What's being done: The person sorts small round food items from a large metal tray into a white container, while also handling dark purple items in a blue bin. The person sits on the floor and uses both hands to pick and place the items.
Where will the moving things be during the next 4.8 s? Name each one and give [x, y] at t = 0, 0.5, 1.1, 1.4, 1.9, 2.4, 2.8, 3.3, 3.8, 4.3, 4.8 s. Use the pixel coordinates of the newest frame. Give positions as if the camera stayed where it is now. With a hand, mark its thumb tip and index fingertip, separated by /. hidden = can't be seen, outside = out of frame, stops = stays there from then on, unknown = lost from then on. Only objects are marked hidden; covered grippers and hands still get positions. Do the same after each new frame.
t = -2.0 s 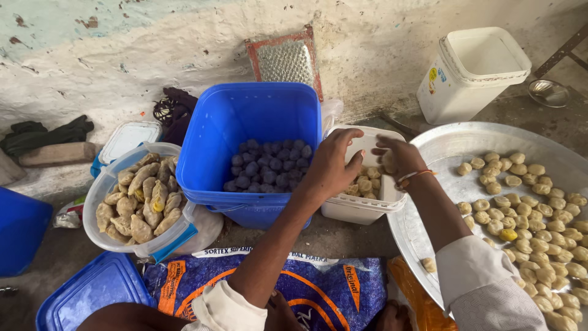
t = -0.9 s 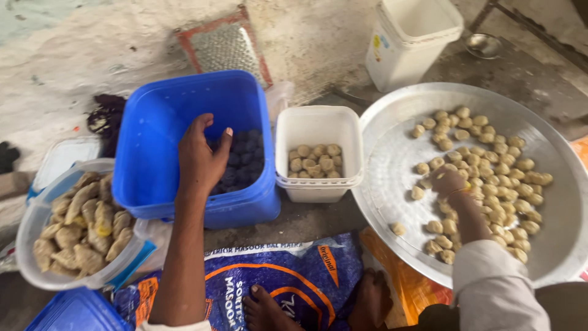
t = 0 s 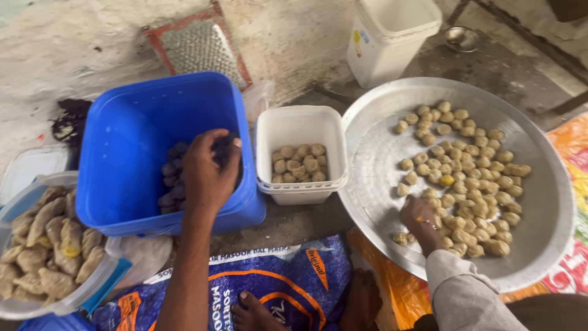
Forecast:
small handful of beige dumplings: hidden [398, 193] [377, 153] [316, 154] [305, 143] hidden hidden hidden hidden hidden hidden
large handful of beige dumplings: hidden hidden hidden hidden hidden hidden hidden [410, 242] [410, 242] [401, 241] [397, 174]
left hand: [237, 142]/[225, 135] [227, 142]/[222, 143] [231, 144]/[225, 146] [230, 144]/[224, 147] [230, 145]/[225, 147] [231, 144]/[225, 147] [236, 147]/[227, 147] [237, 147]/[226, 147] [237, 146]/[226, 146] [239, 145]/[228, 144] [235, 142]/[225, 139]
right hand: [405, 205]/[409, 200] [387, 190]/[403, 179] [379, 142]/[379, 136] [306, 149]/[300, 140] [302, 130]/[302, 127] [313, 131]/[314, 124] [360, 119]/[358, 118] [409, 215]/[426, 190] [400, 224]/[405, 209] [382, 237]/[387, 233] [419, 154]/[386, 153]

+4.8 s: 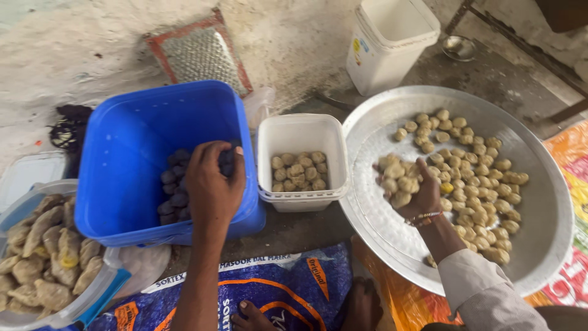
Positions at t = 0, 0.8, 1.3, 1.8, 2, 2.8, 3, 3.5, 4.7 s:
large handful of beige dumplings: [398, 178] [228, 143] [209, 127] [199, 124] [197, 134] [209, 144] [202, 138] [199, 161] hidden
few beige dumplings: hidden [227, 167] [166, 159] [156, 156] [151, 156] [139, 171] [165, 157] hidden hidden
left hand: [238, 150]/[228, 148] [202, 158]/[224, 143] [144, 142]/[168, 147] [169, 146]/[166, 153] [160, 144]/[159, 149] [153, 159]/[144, 159] [151, 151]/[149, 157] [147, 149]/[152, 156] [190, 169]/[176, 165]
right hand: [420, 158]/[386, 158] [241, 117]/[228, 106] [206, 105]/[199, 101] [203, 136]/[190, 119] [196, 144]/[194, 129] [213, 151]/[209, 138] [205, 147]/[201, 133] [192, 151]/[193, 139] [449, 222]/[487, 212]

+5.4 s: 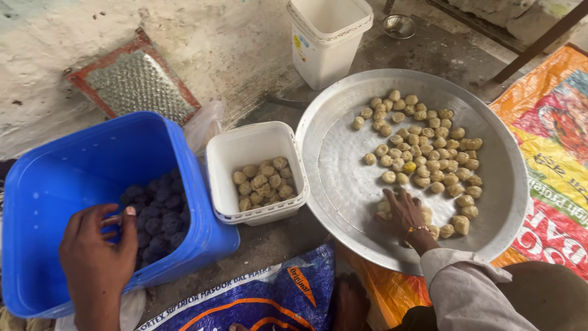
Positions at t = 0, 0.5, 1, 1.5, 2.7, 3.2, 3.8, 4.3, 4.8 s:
handful of beige dumplings: [386, 210] [379, 211] [355, 208] [343, 210] [347, 216] [344, 184] [270, 196] [278, 210] [293, 207]
left hand: [129, 209]/[117, 212] [136, 207]/[123, 207] [134, 210]/[121, 209] [131, 208]/[118, 207] [135, 205]/[126, 204] [221, 189]/[215, 175] [242, 192]/[269, 180] [253, 204]/[277, 192] [281, 214]/[283, 205]
right hand: [378, 214]/[388, 188] [366, 215]/[381, 189] [350, 204]/[352, 191] [329, 212]/[339, 206] [343, 224]/[331, 210] [345, 165]/[338, 161] [257, 207]/[256, 193] [265, 196]/[266, 185] [293, 171]/[292, 164]

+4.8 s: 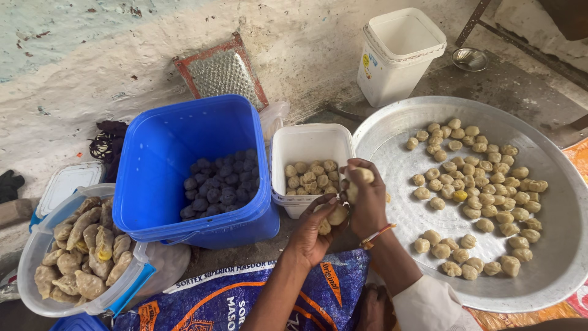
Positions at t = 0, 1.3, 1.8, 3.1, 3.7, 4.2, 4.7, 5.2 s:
handful of beige dumplings: [344, 200] [324, 184] [335, 194] [351, 200] [351, 209] [316, 176] [299, 187] [298, 169]
round beige dumpling: hidden hidden hidden hidden [374, 213] [375, 219] [353, 175] hidden
left hand: [333, 204]/[334, 198] [334, 191]/[331, 175] [346, 207]/[342, 186] [360, 204]/[364, 188] [366, 215]/[358, 199] [311, 159]/[312, 161] [301, 177]/[295, 173] [306, 168]/[297, 161]
right hand: [350, 168]/[349, 162] [337, 169]/[333, 173] [347, 186]/[342, 187] [364, 196]/[357, 194] [384, 189]/[375, 191] [386, 201]/[376, 206] [383, 163]/[363, 165] [411, 181]/[380, 182]

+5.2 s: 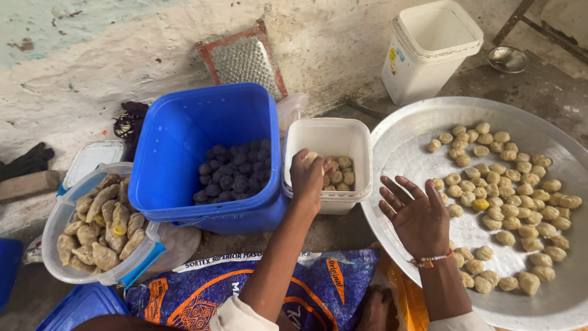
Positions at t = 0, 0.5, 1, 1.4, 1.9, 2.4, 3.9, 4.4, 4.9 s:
handful of beige dumplings: [312, 160] [220, 155] hidden hidden hidden hidden hidden hidden hidden
clump of beige dumplings: [444, 252] [444, 252] [444, 252] [423, 243] [416, 237] [418, 230] [395, 200] [379, 200] [391, 194]
round beige dumpling: hidden hidden hidden hidden hidden hidden hidden [371, 210] [340, 168]
left hand: [321, 160]/[312, 151] [209, 132]/[214, 132] [256, 148]/[237, 138] [319, 171]/[311, 163] [332, 186]/[329, 181] [346, 199]/[345, 194] [352, 167]/[343, 153] [381, 224]/[380, 196] [350, 179]/[343, 159]
right hand: [431, 182]/[398, 180] [477, 191]/[459, 191] [499, 226]/[501, 233] [410, 243]/[424, 241] [408, 238]/[418, 232] [408, 227]/[416, 221] [393, 205]/[394, 193] [380, 205]/[379, 193] [392, 199]/[390, 193]

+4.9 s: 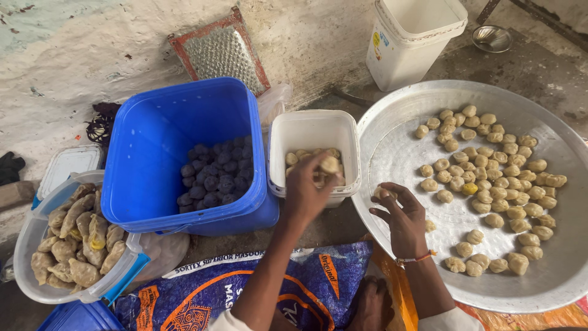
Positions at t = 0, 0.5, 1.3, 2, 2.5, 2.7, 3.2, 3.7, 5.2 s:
clump of beige dumplings: [380, 194] [379, 193] [335, 159] hidden hidden hidden hidden hidden hidden
stuck pair of beige dumplings: [386, 193] [386, 193] [386, 193] [386, 193] [387, 213] [390, 196] [356, 199] [368, 193] hidden
left hand: [340, 176]/[331, 156] [338, 186]/[329, 167] [339, 168]/[331, 145] [333, 190]/[323, 166] [333, 191]/[325, 172] [340, 195]/[332, 176] [356, 210]/[356, 184] [341, 162]/[323, 131] [325, 175]/[315, 159]
right hand: [383, 194]/[381, 187] [384, 192]/[376, 186] [402, 188]/[377, 186] [379, 214]/[391, 187] [382, 217]/[386, 208] [387, 200]/[392, 190] [357, 207]/[356, 189] [369, 197]/[367, 187] [432, 230]/[433, 223]

